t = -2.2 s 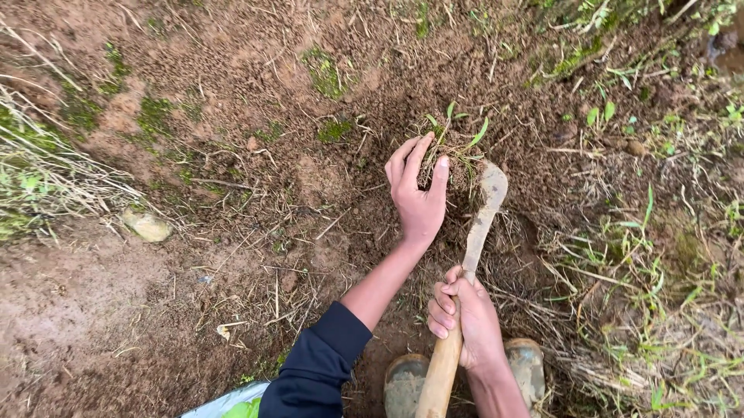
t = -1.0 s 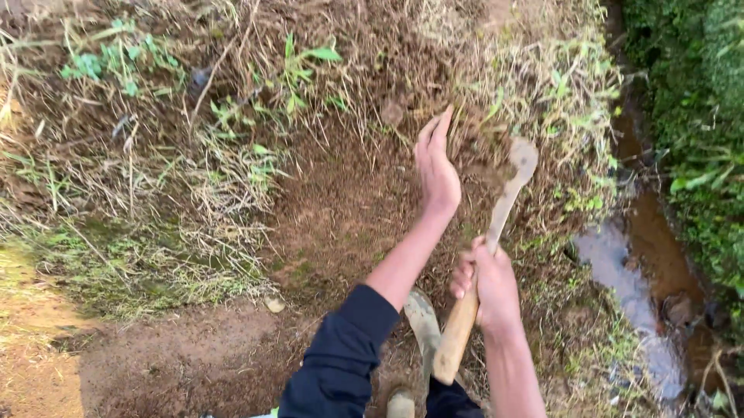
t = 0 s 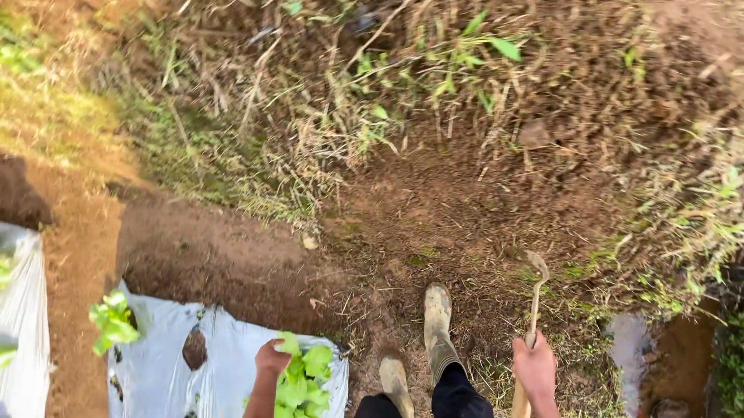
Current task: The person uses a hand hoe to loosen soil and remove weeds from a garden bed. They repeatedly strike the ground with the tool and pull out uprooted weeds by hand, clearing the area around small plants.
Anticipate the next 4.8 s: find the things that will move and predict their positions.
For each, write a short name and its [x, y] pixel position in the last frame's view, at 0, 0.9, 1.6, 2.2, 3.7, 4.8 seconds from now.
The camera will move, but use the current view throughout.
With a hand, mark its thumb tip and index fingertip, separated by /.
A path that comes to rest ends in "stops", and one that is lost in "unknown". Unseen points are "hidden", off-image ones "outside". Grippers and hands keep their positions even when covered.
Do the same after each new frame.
sickle-shaped hand hoe with wooden handle: [534, 319] [452, 281] [424, 201] [430, 187] [417, 191] [425, 214]
tuft of green and dry grass: hidden [367, 133] [354, 134] [355, 142] [349, 158] [343, 175]
left hand: [287, 356]/[285, 341] [375, 171]/[409, 144] [355, 147]/[354, 154] [361, 154]/[357, 160] [348, 166]/[345, 180] [337, 183]/[339, 190]
right hand: [515, 346]/[516, 346] [436, 300]/[435, 304] [410, 220]/[407, 217] [407, 200]/[404, 198] [398, 201]/[390, 200] [405, 228]/[400, 228]

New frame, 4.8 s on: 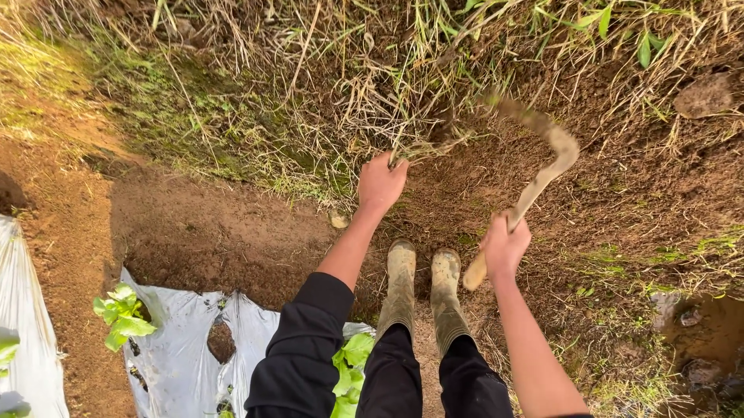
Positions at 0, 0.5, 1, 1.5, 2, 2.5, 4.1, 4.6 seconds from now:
sickle-shaped hand hoe with wooden handle: [525, 202] [485, 215] [450, 186] [440, 178] [458, 183] [455, 157] [439, 143] [441, 141]
tuft of green and dry grass: [413, 151] [389, 165] [366, 172] [341, 179] [344, 184] hidden hidden hidden
left hand: [405, 162]/[406, 170] [393, 171]/[379, 166] [372, 181]/[359, 175] [349, 184]/[339, 179] [354, 188]/[339, 178] [362, 180]/[338, 157] [317, 175]/[322, 173] [373, 83]/[349, 47]
right hand: [495, 219]/[490, 220] [479, 239]/[474, 243] [443, 209]/[441, 215] [434, 201]/[432, 209] [448, 204]/[443, 209] [441, 183]/[436, 185] [323, 407]/[320, 416] [427, 189]/[439, 185]

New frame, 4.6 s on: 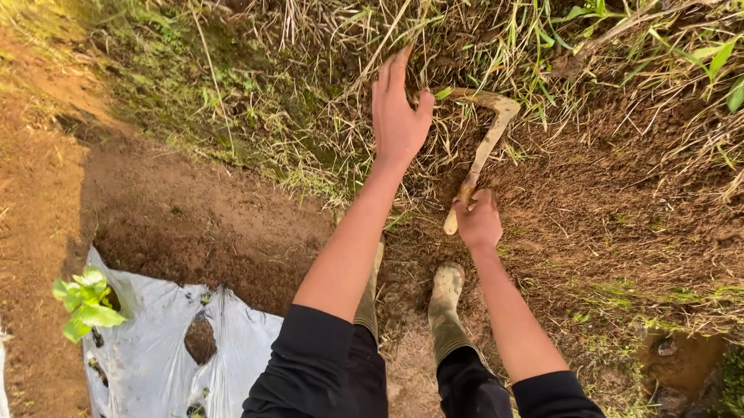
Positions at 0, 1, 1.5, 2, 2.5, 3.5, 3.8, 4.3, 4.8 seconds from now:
sickle-shaped hand hoe with wooden handle: [481, 158] [472, 163] [469, 174] [464, 200] [465, 198] [511, 211] [498, 221] [524, 237] [515, 235]
left hand: [428, 89]/[408, 46] [384, 126]/[391, 128] [413, 186]/[389, 155] [404, 201]/[386, 164] [409, 198]/[396, 157] [428, 184]/[422, 153] [461, 173]/[471, 150] [485, 132]/[491, 129] [453, 138]/[457, 137]
right hand: [457, 206]/[471, 203] [449, 189]/[450, 184] [446, 201]/[446, 197] [443, 226]/[446, 215] [449, 223]/[447, 216] [485, 224]/[483, 224] [474, 236]/[474, 239] [495, 242]/[495, 244] [486, 245]/[484, 245]

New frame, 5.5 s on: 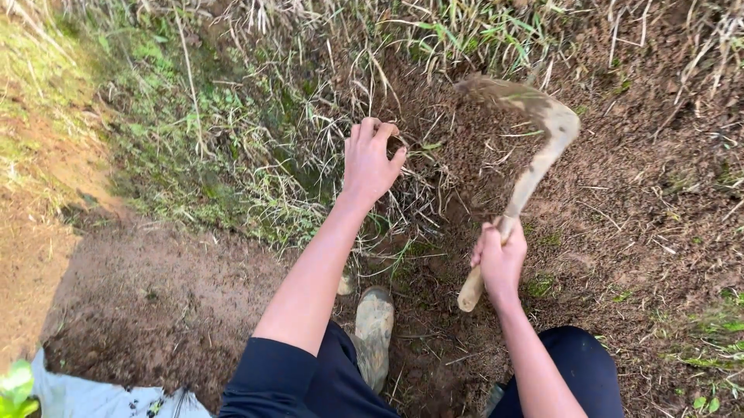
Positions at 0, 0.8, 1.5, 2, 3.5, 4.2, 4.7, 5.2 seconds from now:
sickle-shaped hand hoe with wooden handle: [518, 201] [457, 266] [497, 227] [475, 227] [486, 233] [493, 248] [470, 272] [477, 198]
left hand: [401, 153]/[395, 137] [376, 175]/[355, 154] [434, 178]/[411, 171] [418, 154]/[416, 149] [382, 193]/[367, 183] [372, 187]/[362, 178] [390, 172]/[338, 150] [363, 175]/[359, 168]
right hand: [489, 227]/[487, 225] [460, 298]/[457, 300] [479, 255]/[478, 252] [460, 257]/[458, 255] [472, 260]/[468, 258] [480, 281]/[476, 280] [467, 302]/[471, 310] [455, 222]/[451, 221]

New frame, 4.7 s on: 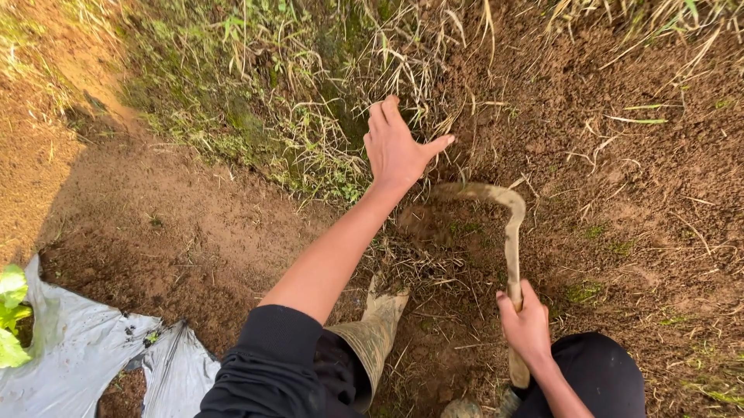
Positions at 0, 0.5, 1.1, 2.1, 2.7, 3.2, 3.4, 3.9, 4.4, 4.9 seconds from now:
sickle-shaped hand hoe with wooden handle: [513, 265] [556, 187] [504, 196] [485, 224] [474, 167] [486, 166] [484, 175] [498, 161] [486, 151] [466, 137]
bunch of dry grass stems: [428, 123] [420, 141] [402, 151] [393, 163] [384, 166] [375, 186] hidden hidden hidden hidden
left hand: [454, 138]/[398, 100] [417, 135]/[413, 126] [398, 153]/[394, 147] [390, 162]/[386, 153] [380, 180]/[375, 165] [380, 193]/[364, 169] [398, 170]/[378, 143] [413, 166]/[398, 137] [416, 161]/[409, 148] [402, 170]/[407, 183]
right hand: [502, 296]/[506, 305] [519, 209]/[518, 207] [487, 228]/[484, 227] [473, 255]/[469, 255] [453, 200]/[453, 197] [475, 197]/[475, 198] [473, 207]/[472, 206] [483, 183]/[479, 186] [472, 172]/[468, 175] [452, 163]/[450, 164]

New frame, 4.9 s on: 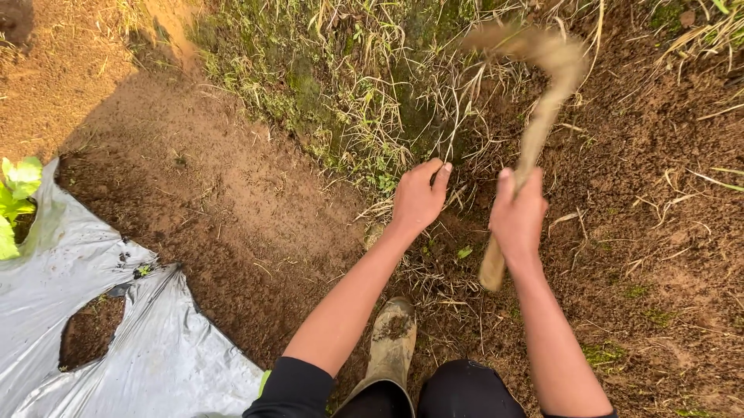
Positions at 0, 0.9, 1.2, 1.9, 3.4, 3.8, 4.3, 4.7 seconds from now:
sickle-shaped hand hoe with wooden handle: [529, 153] [540, 182] [519, 223] [548, 188] [608, 214] [538, 203] [540, 212] [516, 246]
left hand: [449, 170]/[449, 185] [422, 198]/[426, 216] [402, 215]/[399, 234] [424, 185]/[423, 191] [481, 107]/[466, 103] [464, 123]/[464, 127] [459, 127]/[462, 133] [447, 144]/[449, 147]
right hand: [506, 176]/[503, 177] [515, 203]/[512, 209] [505, 242]/[501, 248] [528, 208]/[523, 210] [580, 237]/[575, 245] [523, 225]/[517, 228] [520, 235]/[514, 239] [504, 268]/[502, 276]

